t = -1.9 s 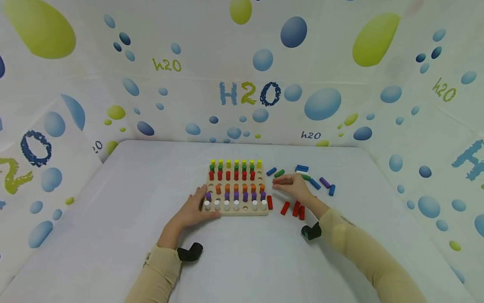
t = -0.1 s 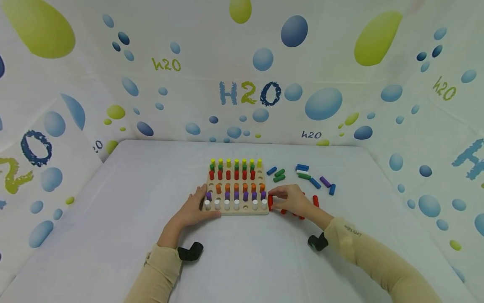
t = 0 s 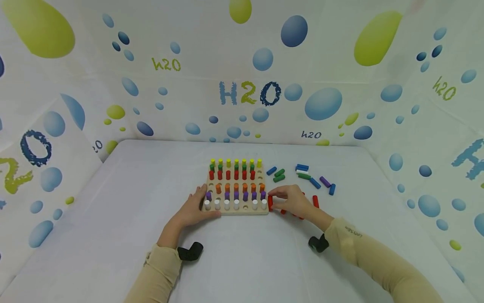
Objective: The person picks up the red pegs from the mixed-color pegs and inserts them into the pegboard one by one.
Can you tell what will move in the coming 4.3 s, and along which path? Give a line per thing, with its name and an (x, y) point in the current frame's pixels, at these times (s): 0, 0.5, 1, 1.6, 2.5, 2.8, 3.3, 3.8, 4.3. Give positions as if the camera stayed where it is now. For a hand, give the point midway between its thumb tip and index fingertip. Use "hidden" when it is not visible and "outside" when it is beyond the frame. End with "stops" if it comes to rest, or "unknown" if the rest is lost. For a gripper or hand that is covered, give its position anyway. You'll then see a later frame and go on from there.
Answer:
red wooden peg: (270, 202) (271, 208) (272, 209) (272, 210) (276, 194) (280, 185) (279, 176) (268, 173) (262, 173)
right hand: (264, 200) (266, 205) (266, 204) (265, 207) (270, 193) (274, 184) (272, 174) (261, 170) (256, 170)

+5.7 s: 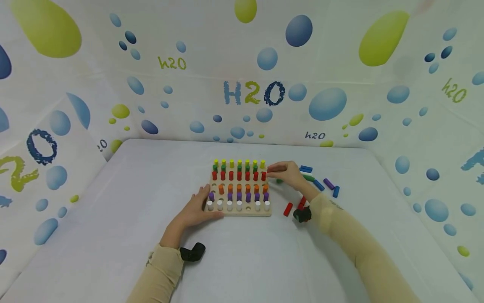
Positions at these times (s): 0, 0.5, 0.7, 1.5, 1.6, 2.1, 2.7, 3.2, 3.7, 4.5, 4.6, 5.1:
red wooden peg: (288, 209) (288, 209) (288, 209) (288, 209) (288, 209) (287, 210) (286, 212) (286, 212) (284, 208) (286, 197) (285, 198) (279, 192)
right hand: (262, 172) (272, 176) (275, 180) (278, 194) (279, 196) (278, 210) (278, 217) (278, 216) (277, 210) (279, 195) (279, 194) (275, 189)

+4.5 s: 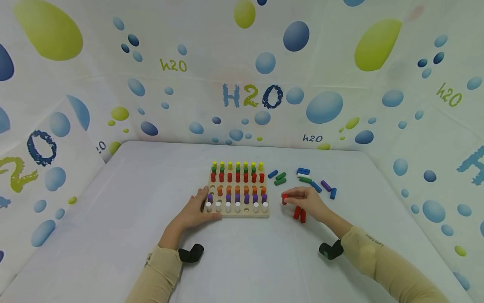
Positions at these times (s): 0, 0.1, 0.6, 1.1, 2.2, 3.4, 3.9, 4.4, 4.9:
red wooden peg: (284, 199) (283, 199) (278, 193) (263, 186) (228, 177) (214, 183) stops
right hand: (278, 197) (277, 196) (274, 190) (257, 183) (222, 174) (206, 182) (206, 185) (206, 183) (210, 178)

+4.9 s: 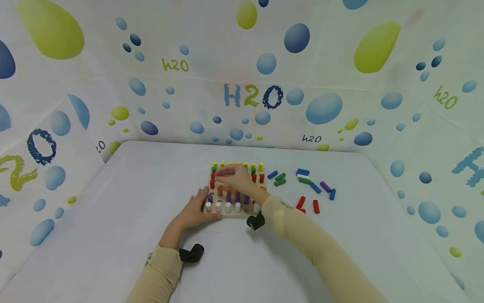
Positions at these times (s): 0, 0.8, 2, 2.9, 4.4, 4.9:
right hand: (210, 176) (232, 177) (272, 190) (288, 202) (289, 219) (288, 212)

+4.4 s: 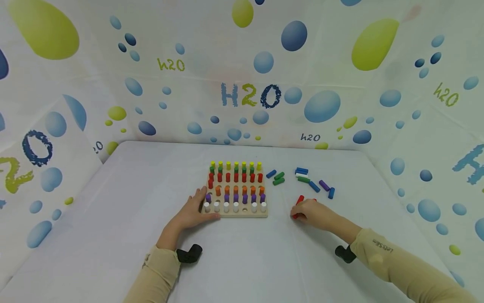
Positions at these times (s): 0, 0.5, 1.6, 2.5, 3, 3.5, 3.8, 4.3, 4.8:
red wooden peg: (294, 215) (294, 210) (283, 184) (260, 175) (243, 174) (229, 174) (221, 177) (220, 180) (219, 182)
right hand: (288, 219) (287, 212) (278, 181) (254, 173) (238, 171) (223, 171) (216, 173) (213, 177) (212, 181)

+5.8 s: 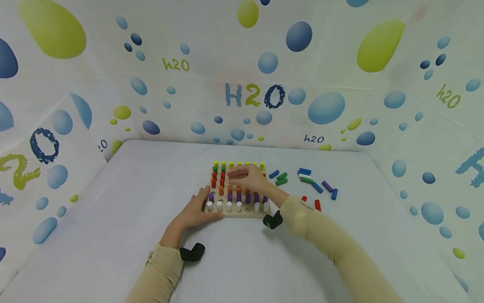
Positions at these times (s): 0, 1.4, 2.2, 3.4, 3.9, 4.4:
right hand: (223, 177) (278, 186) (293, 192) (293, 206) (289, 202) (289, 195)

